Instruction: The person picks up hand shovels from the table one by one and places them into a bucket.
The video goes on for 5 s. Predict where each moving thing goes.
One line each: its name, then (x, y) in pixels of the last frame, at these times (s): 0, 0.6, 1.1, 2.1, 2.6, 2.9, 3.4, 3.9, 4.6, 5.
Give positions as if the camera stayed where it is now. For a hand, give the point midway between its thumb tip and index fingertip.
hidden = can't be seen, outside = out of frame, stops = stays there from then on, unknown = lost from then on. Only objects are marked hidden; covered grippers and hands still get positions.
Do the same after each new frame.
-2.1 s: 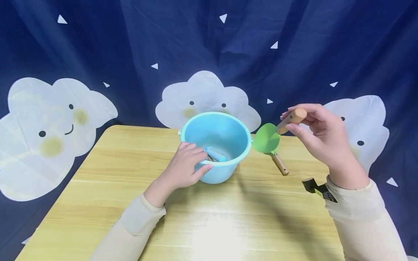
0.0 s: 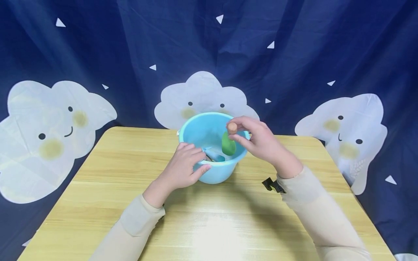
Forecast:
green hand shovel with wooden handle: (230, 139) (226, 147) (224, 150) (224, 151) (224, 151) (224, 151) (225, 151) (227, 154) (229, 156) (227, 158)
right hand: (229, 135) (219, 141) (216, 145) (217, 150) (218, 151) (219, 152) (221, 153) (224, 155) (226, 158) (225, 160)

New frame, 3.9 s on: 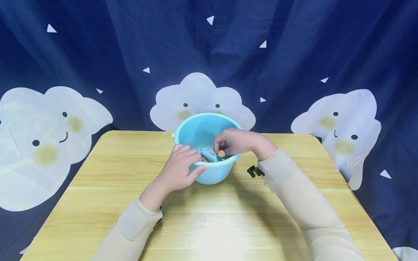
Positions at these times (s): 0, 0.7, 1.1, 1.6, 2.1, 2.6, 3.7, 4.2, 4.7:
right hand: (220, 155) (222, 158) (221, 160) (221, 161) (222, 152) (232, 143) (253, 142) (262, 142) (269, 145)

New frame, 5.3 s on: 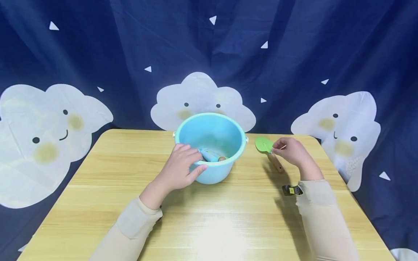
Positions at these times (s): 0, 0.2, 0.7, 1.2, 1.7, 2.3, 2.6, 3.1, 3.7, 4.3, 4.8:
right hand: (273, 150) (273, 151) (274, 153) (275, 157) (273, 160) (273, 162) (273, 161) (274, 157) (274, 154) (273, 152) (272, 150)

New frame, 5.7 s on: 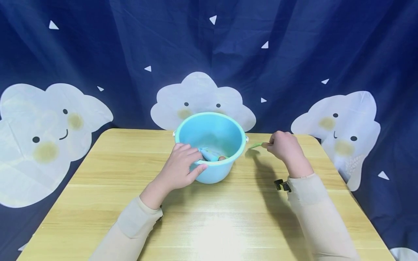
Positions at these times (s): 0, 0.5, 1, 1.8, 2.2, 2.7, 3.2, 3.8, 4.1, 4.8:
green hand shovel with wooden handle: (263, 145) (261, 146) (261, 148) (258, 151) (258, 152) (259, 152) (262, 150) (268, 144) (272, 136) (275, 119)
right hand: (269, 148) (268, 148) (267, 150) (264, 152) (263, 155) (264, 155) (269, 151) (277, 146) (286, 138) (291, 125)

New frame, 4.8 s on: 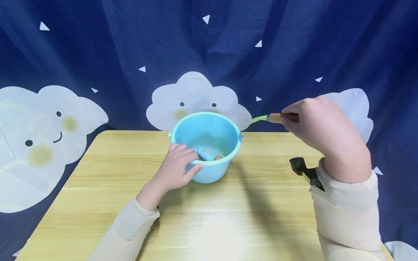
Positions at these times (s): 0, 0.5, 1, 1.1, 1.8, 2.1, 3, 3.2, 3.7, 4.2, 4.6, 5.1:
green hand shovel with wooden handle: (269, 117) (251, 118) (238, 124) (236, 124) (228, 130) (224, 132) (215, 135) (214, 135) (211, 138) (207, 141) stops
right hand: (285, 123) (263, 120) (251, 126) (250, 126) (241, 132) (235, 134) (224, 137) (223, 136) (218, 139) (214, 143) stops

